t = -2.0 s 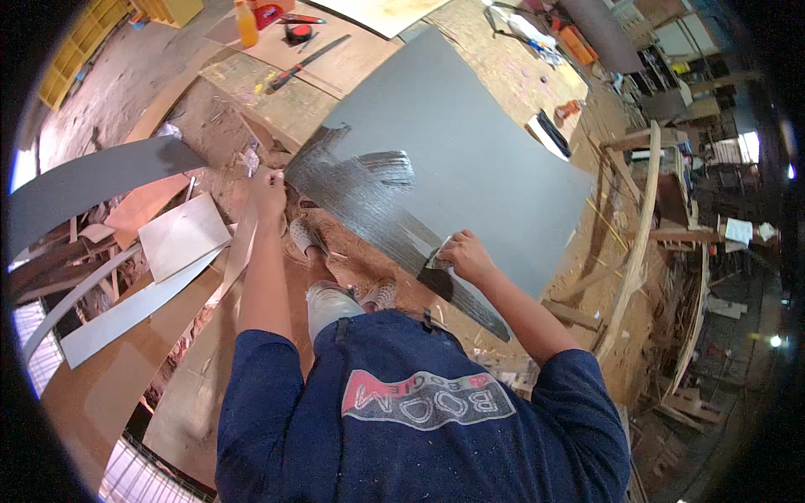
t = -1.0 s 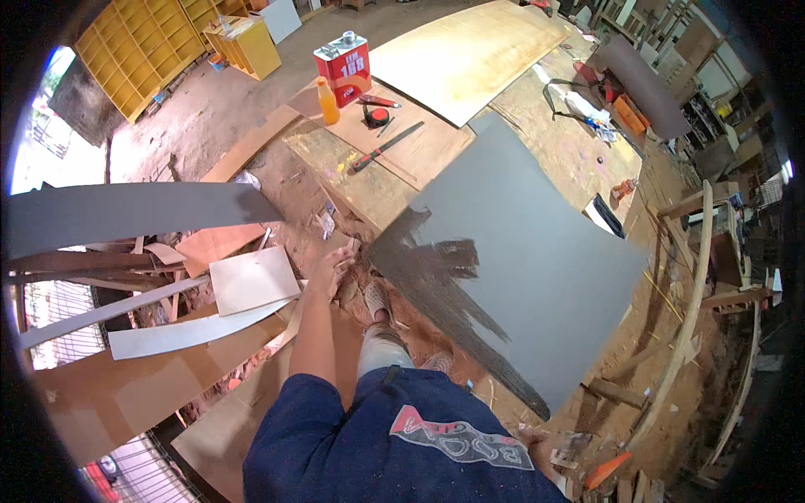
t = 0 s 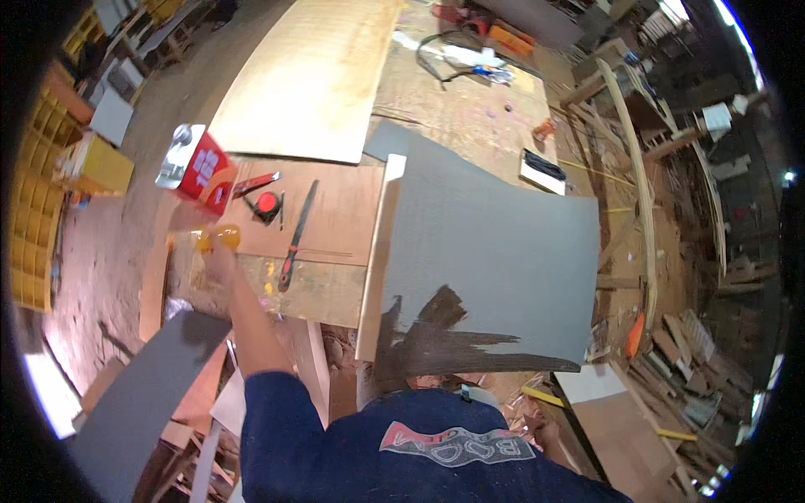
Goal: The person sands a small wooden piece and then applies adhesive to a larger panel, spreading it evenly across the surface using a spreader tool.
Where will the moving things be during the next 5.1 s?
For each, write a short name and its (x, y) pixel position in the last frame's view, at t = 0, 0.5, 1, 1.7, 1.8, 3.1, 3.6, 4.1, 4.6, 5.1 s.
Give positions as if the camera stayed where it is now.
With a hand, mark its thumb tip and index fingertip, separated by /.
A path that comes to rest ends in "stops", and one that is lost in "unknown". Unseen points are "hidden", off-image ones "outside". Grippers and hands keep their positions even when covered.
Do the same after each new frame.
orange plastic glue bottle: (220, 238) (387, 248) (518, 206) (521, 125) (519, 125) (641, 206) (555, 233) (455, 259) (269, 237) (316, 229)
small brown flat spreader: hidden hidden hidden hidden hidden hidden hidden (621, 355) (578, 322) (528, 353)
left hand: (216, 228)/(207, 248) (342, 265)/(301, 241) (493, 137)/(477, 139) (509, 73)/(501, 90) (509, 73)/(502, 90) (631, 168)/(620, 171) (544, 227)/(527, 219) (481, 255)/(455, 232) (304, 229)/(301, 210) (309, 244)/(318, 234)
right hand: (531, 420)/(534, 416) (530, 384)/(533, 380) (524, 387)/(522, 388) (511, 421)/(508, 420) (508, 422)/(506, 421) (512, 415)/(512, 416) (529, 405)/(530, 402) (609, 338)/(606, 337) (577, 323)/(577, 318) (523, 357)/(528, 349)

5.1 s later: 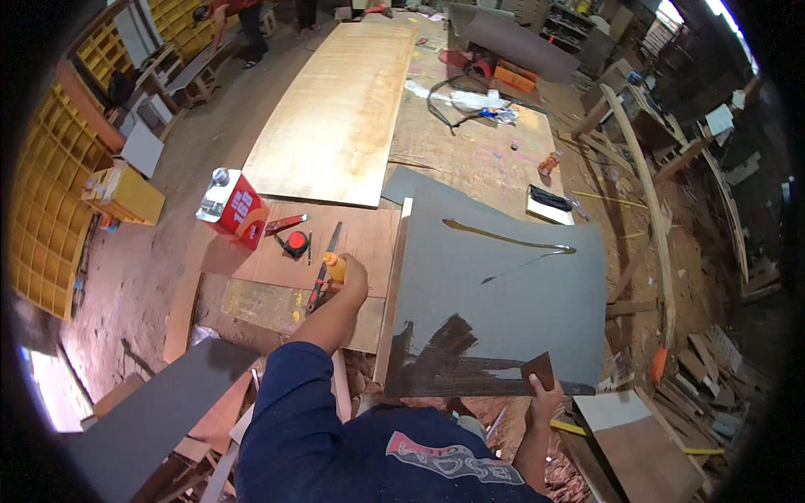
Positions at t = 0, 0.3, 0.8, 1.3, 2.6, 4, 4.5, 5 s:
small brown flat spreader: (537, 371) (520, 359) (498, 300) (460, 222) (406, 208) (400, 251) (392, 267) (371, 311)
left hand: (331, 282)/(339, 274) (349, 274)/(354, 262) (381, 279)/(378, 274) (383, 286)/(381, 282) (386, 286)/(385, 270) (382, 299)/(378, 292) (377, 327)/(374, 326) (372, 329)/(368, 327)
right hand: (532, 375)/(538, 367) (516, 365)/(523, 356) (498, 306)/(503, 302) (462, 228)/(463, 228) (417, 203)/(410, 194) (413, 257)/(401, 251) (406, 280)/(392, 270) (390, 318)/(371, 310)

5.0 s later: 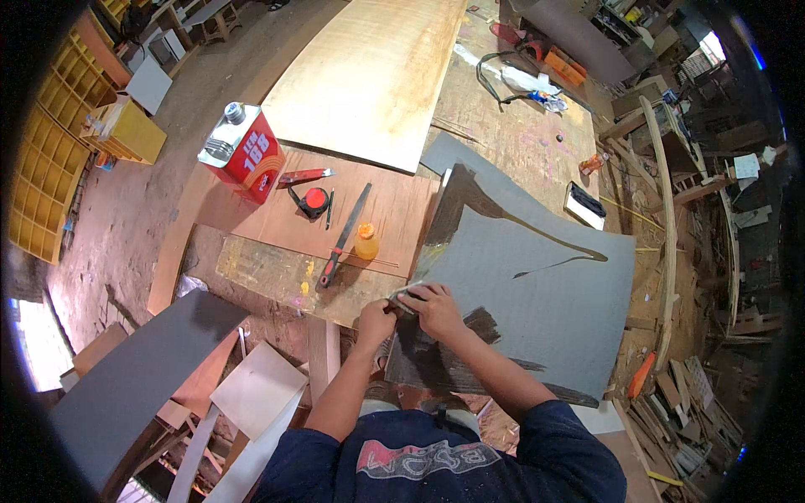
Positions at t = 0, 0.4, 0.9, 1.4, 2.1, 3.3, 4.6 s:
small brown flat spreader: (405, 294) (440, 234) (418, 303) (400, 368) (478, 198) (441, 369) (428, 377)
left hand: (397, 310)/(392, 307) (405, 309)/(400, 307) (394, 300)/(394, 297) (406, 289)/(404, 289) stops
right hand: (424, 305)/(405, 293) (456, 240)/(445, 228) (434, 314)/(425, 306) (414, 382)/(405, 372) (492, 207)/(480, 192) (449, 374)/(435, 362) (434, 391)/(431, 380)

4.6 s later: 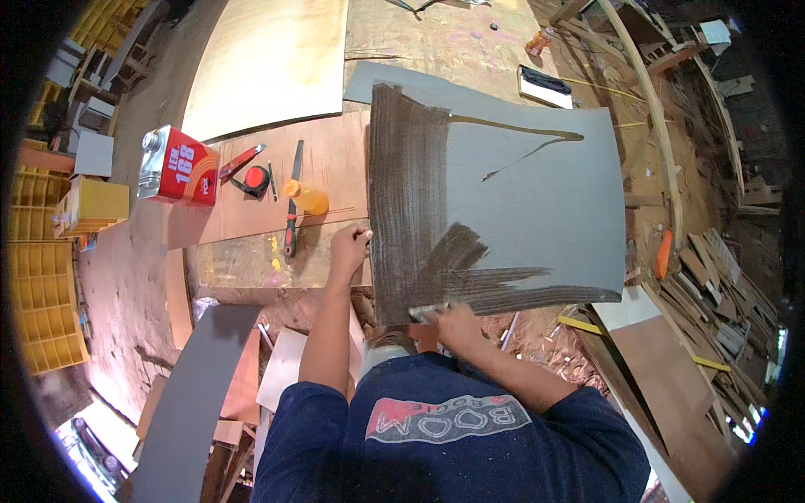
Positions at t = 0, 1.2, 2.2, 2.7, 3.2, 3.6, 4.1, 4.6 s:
small brown flat spreader: (425, 312) (442, 132) (475, 238) (468, 119) (465, 218) (464, 331) (502, 131) (484, 171)
left hand: (370, 232)/(370, 233) (363, 238)/(360, 239) (368, 231)/(365, 231) (364, 237)/(361, 237) (366, 233)/(364, 233) (367, 229)/(366, 233) (363, 234)/(362, 237) (357, 239)/(354, 241)
right hand: (435, 326)/(430, 314) (458, 137)/(454, 136) (492, 252)/(475, 237) (484, 122)/(476, 119) (482, 224)/(473, 219) (478, 333)/(469, 325) (516, 143)/(503, 132) (501, 178)/(495, 177)

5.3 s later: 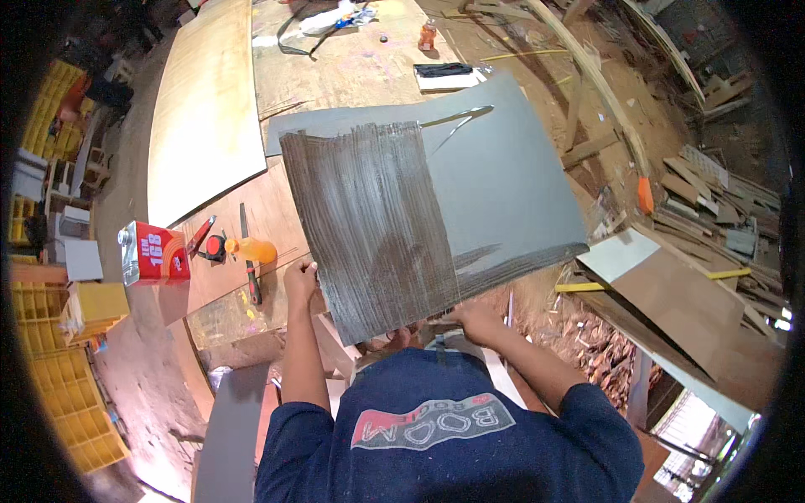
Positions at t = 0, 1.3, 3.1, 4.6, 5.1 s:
small brown flat spreader: (445, 317) (451, 269) (491, 326) (492, 284) (474, 151)
right hand: (463, 320)/(447, 313) (469, 273)/(457, 268) (504, 324)/(490, 320) (510, 289)/(495, 283) (503, 160)/(482, 149)

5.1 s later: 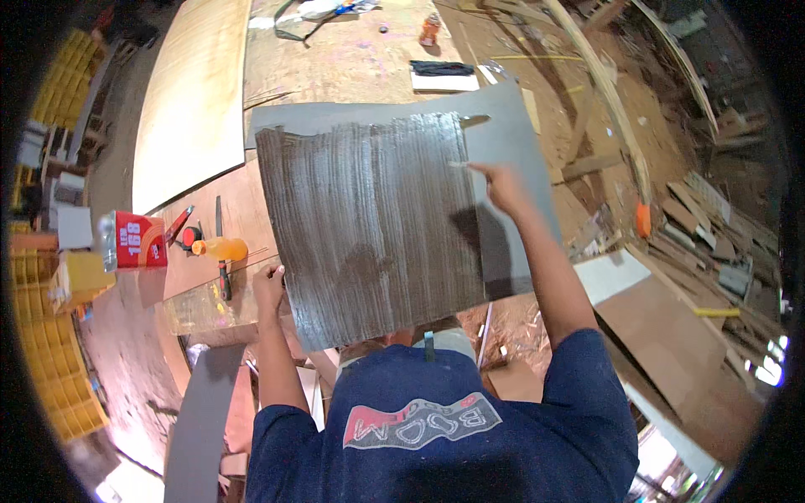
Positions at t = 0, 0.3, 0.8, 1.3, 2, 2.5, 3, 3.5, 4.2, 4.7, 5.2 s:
small brown flat spreader: (463, 166) (454, 118) (470, 186) (496, 321) (473, 118) (483, 188) (509, 330) (498, 125) (488, 159) (513, 266) (526, 268)
right hand: (492, 179)/(472, 165) (468, 116)/(456, 111) (487, 189)/(476, 186) (508, 327)/(493, 321) (487, 117)/(473, 113) (501, 192)/(487, 186) (524, 333)/(512, 330) (518, 136)/(502, 124) (504, 160)/(492, 159) (526, 272)/(514, 261) (555, 280)/(530, 267)

